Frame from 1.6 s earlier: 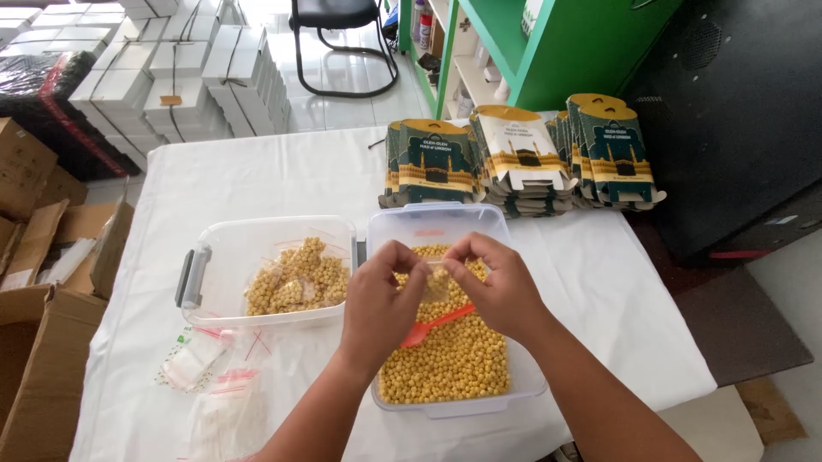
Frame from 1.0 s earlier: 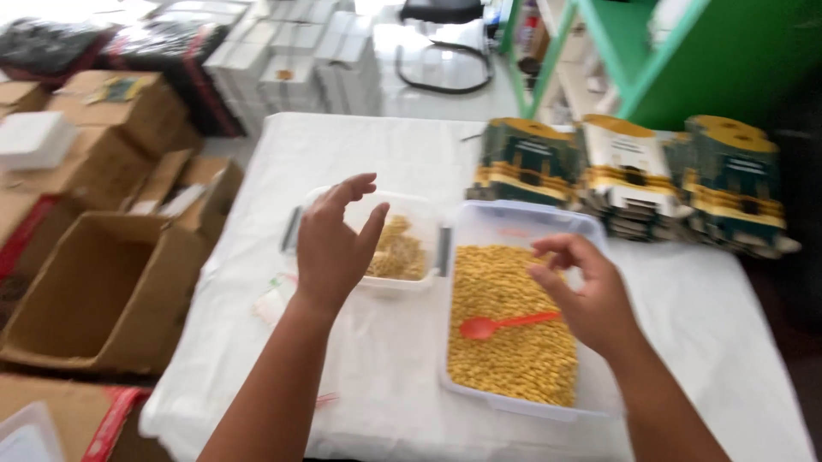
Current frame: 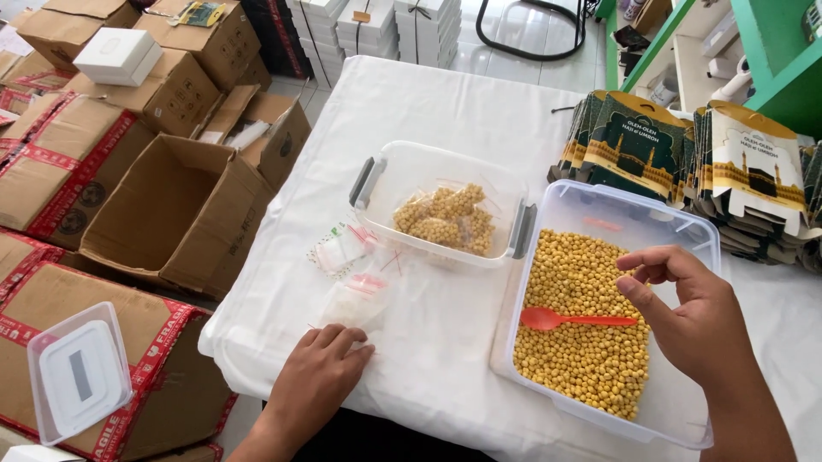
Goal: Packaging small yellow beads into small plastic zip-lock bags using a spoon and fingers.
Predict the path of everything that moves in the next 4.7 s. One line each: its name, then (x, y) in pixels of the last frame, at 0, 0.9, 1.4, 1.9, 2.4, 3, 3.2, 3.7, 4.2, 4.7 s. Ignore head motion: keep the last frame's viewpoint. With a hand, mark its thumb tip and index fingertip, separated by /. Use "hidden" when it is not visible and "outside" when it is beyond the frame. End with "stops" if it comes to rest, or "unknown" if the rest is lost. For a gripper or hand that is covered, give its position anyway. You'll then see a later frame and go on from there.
small clear zip-lock bag: hidden (583, 289) (610, 259) (624, 268) (616, 283) (614, 288) (614, 287) (615, 287) (618, 287) (616, 264)
left hand: (347, 360)/(366, 353) (580, 277)/(582, 274) (624, 264)/(624, 249) (637, 277)/(626, 276) (613, 277)/(606, 285) (619, 313)/(633, 269) (622, 309)/(628, 263) (619, 312)/(628, 270) (626, 306)/(624, 268) (642, 274)/(625, 247)
right hand: (623, 279)/(620, 269) (596, 308)/(600, 279) (635, 269)/(634, 286) (616, 274)/(619, 290) (620, 281)/(629, 298) (614, 277)/(620, 292) (618, 278)/(624, 279) (614, 282)/(625, 283) (633, 278)/(630, 278) (618, 319)/(602, 308)

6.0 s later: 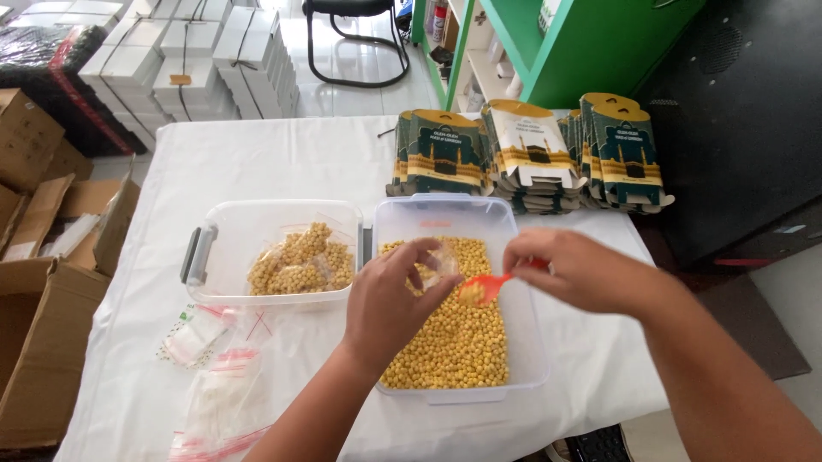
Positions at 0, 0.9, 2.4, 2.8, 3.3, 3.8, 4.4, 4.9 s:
red plastic spoon: (498, 280) (454, 272) (465, 321) (513, 252) (480, 250) (434, 321) (477, 316) (496, 249)
small clear zip-lock bag: (439, 266) (439, 285) (430, 272) (440, 281) (430, 278) (429, 273) (434, 275) (442, 281)
left hand: (458, 275)/(439, 247) (463, 287)/(453, 259) (450, 275)/(437, 252) (456, 285)/(448, 259) (451, 280)/(439, 260) (448, 274)/(433, 253) (450, 277)/(437, 256) (457, 289)/(443, 263)
right hand: (512, 265)/(503, 273) (475, 259)/(480, 268) (478, 313)/(469, 317) (528, 249)/(528, 259) (505, 250)/(513, 257) (463, 303)/(464, 311) (485, 310)/(487, 311) (506, 240)/(513, 249)

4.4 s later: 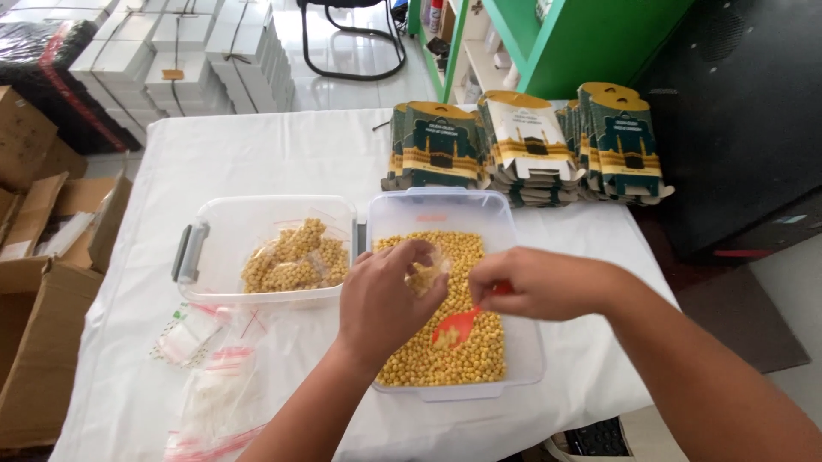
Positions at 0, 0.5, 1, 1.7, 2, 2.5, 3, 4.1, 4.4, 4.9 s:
red plastic spoon: (469, 316) (486, 246) (476, 278) (485, 272) (484, 254) (468, 265) (463, 244) (495, 270) (469, 264) (464, 258)
small clear zip-lock bag: (428, 272) (436, 278) (420, 347) (436, 333) (443, 298) (436, 286) (425, 277) stops
left hand: (444, 274)/(430, 253) (451, 286)/(437, 260) (436, 305)/(435, 290) (420, 308)/(420, 319) (433, 290)/(437, 286) (449, 307)/(443, 270) (444, 284)/(439, 259) (443, 287)/(435, 262) (441, 296)/(438, 266) (438, 294)/(436, 256)
right hand: (480, 307)/(481, 309) (500, 236)/(507, 245) (501, 268)/(503, 273) (504, 268)/(511, 273) (477, 283)/(489, 293) (451, 289)/(461, 301) (471, 257)/(464, 265) (500, 261)/(501, 279) (476, 255)/(500, 268) (484, 240)/(508, 261)

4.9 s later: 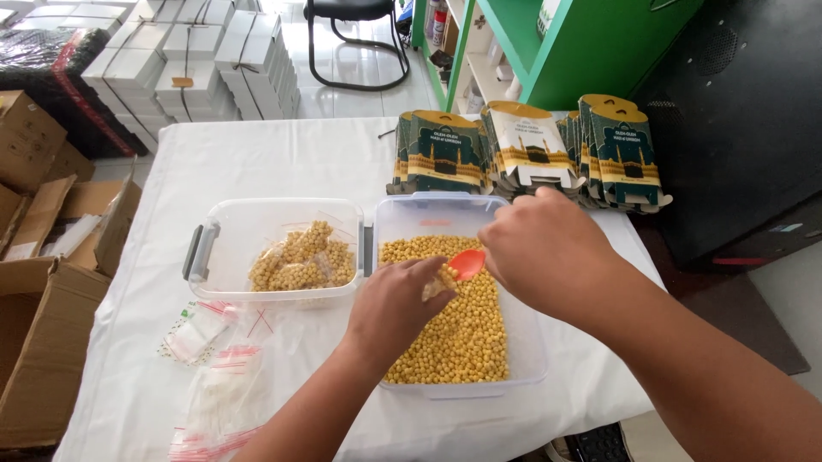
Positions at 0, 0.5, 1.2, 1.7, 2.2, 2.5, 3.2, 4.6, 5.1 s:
red plastic spoon: (475, 261) (446, 273) (490, 248) (450, 354) (475, 324) (497, 256) (487, 222) (442, 315) (442, 315)
small clear zip-lock bag: (437, 285) (434, 288) (432, 271) (431, 271) (433, 283) (437, 286) (434, 275) (448, 281) (450, 274)
left hand: (448, 297)/(446, 259) (447, 302)/(447, 256) (441, 280)/(439, 250) (444, 280)/(443, 254) (445, 286)/(445, 260) (447, 292)/(446, 263) (449, 279)/(439, 262) (446, 273)/(441, 270) (441, 263)/(438, 266)
right hand: (496, 243)/(518, 264) (465, 258)/(484, 272) (514, 242)/(525, 252) (464, 342)/(470, 346) (483, 317)/(483, 322) (507, 245)/(513, 254) (493, 238)/(510, 242) (451, 268)/(451, 273) (463, 260)/(463, 268)

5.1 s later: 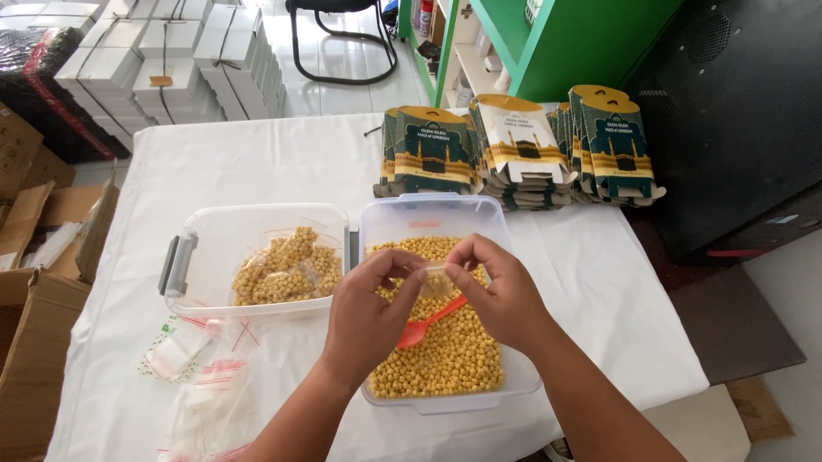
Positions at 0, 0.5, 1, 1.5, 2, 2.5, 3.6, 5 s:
small clear zip-lock bag: (434, 282) (435, 287) (430, 288) (311, 243) hidden hidden hidden hidden
left hand: (424, 271)/(422, 274) (424, 275)/(422, 279) (415, 275)/(422, 276) (294, 214)/(295, 209) (256, 390)/(254, 367) (252, 444)/(247, 434) (436, 300)/(438, 244) (445, 306)/(435, 313)
right hand: (448, 267)/(449, 275) (440, 273)/(446, 282) (440, 273)/(446, 283) (440, 274)/(449, 270) (437, 292)/(445, 293) (445, 286)/(451, 289) (433, 296)/(436, 289) (436, 298)/(445, 308)

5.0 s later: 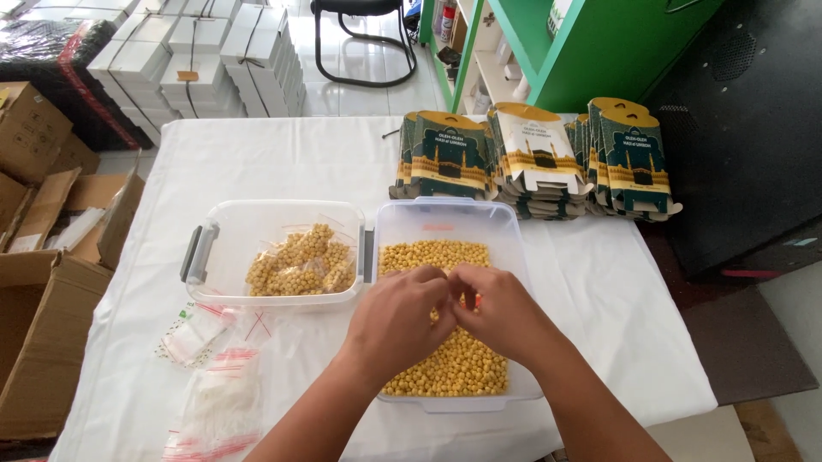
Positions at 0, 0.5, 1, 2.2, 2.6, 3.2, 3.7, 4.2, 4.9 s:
red plastic spoon: (473, 303) (473, 303) (473, 303) (445, 354) (422, 335) (467, 332) (495, 272) (485, 302) (485, 317)
small clear zip-lock bag: (447, 293) (444, 293) (452, 296) (426, 279) (425, 280) (428, 282) (444, 299) (435, 282) (432, 287)
left hand: (451, 307)/(441, 313) (458, 302)/(458, 270) (460, 308)/(462, 274) (447, 279)/(437, 253) (447, 279)/(435, 255) (451, 284)/(434, 259) (464, 306)/(446, 283) (450, 288)/(437, 263) (452, 288)/(437, 267)
right hand: (442, 299)/(451, 308) (451, 282)/(462, 298) (449, 290)/(470, 304) (460, 331)/(458, 328) (454, 318)/(448, 308) (481, 325)/(470, 328) (507, 265)/(503, 268) (512, 290)/(503, 301) (499, 312)/(492, 313)

